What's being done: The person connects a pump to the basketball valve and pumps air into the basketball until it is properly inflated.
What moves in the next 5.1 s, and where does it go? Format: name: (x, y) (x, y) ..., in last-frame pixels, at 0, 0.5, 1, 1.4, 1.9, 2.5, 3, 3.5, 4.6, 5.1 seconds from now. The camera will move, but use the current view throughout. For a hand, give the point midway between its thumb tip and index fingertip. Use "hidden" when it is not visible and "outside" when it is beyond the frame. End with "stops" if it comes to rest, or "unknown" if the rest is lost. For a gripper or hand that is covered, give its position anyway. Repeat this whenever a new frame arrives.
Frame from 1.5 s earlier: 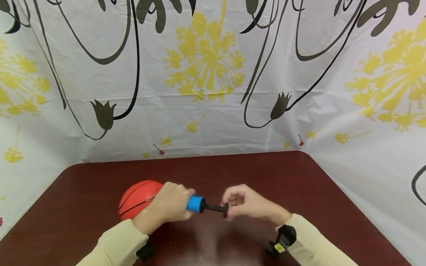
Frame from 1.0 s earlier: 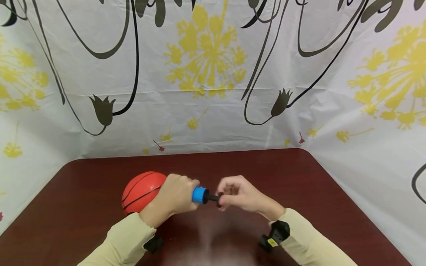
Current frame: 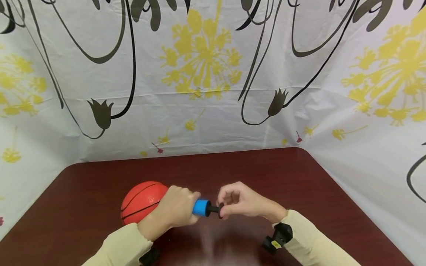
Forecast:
small red basketball: (146, 207) (133, 209) (137, 211) (141, 202) (134, 211) (145, 201) (141, 197) (140, 208) (136, 208) (138, 215)
blue hand pump with black plunger: (190, 205) (187, 207) (188, 204) (191, 198) (183, 198) (192, 199) (189, 197) (188, 199) (189, 200) (183, 201)
left hand: (200, 209) (193, 208) (195, 207) (197, 203) (190, 200) (200, 202) (196, 201) (194, 201) (196, 203) (191, 204)
right hand: (226, 212) (247, 212) (243, 210) (235, 204) (248, 201) (230, 204) (232, 206) (250, 204) (239, 203) (240, 206)

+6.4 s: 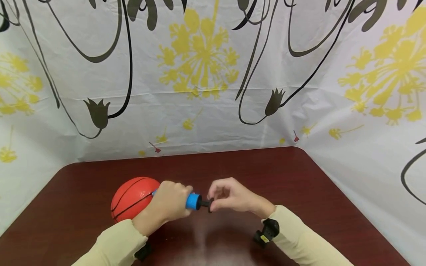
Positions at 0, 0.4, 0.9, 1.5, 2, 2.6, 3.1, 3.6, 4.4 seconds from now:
small red basketball: (137, 203) (130, 211) (139, 203) (126, 203) (136, 204) (137, 197) (126, 201) (140, 210) (128, 207)
right hand: (217, 204) (237, 205) (220, 204) (235, 212) (230, 209) (215, 206) (239, 207) (226, 211) (229, 203)

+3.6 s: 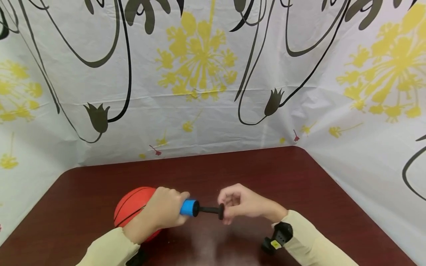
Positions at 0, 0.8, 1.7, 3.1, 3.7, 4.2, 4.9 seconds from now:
small red basketball: (140, 213) (129, 210) (134, 208) (147, 195) (146, 199) (149, 203) (170, 185)
blue hand pump with black plunger: (182, 207) (179, 200) (182, 197) (197, 199) (194, 200) (197, 204) (209, 194)
left hand: (189, 208) (186, 203) (189, 199) (205, 202) (204, 204) (206, 206) (179, 187)
right hand: (227, 212) (229, 204) (241, 199) (230, 206) (217, 207) (209, 217) (221, 207)

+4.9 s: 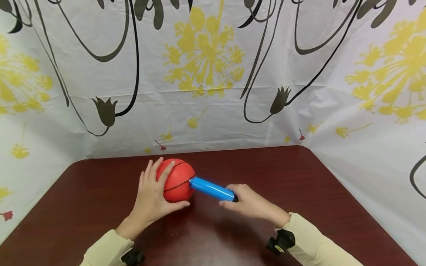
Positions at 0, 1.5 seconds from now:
small red basketball: (175, 180) (179, 169)
left hand: (184, 183) (187, 172)
right hand: (225, 203) (214, 201)

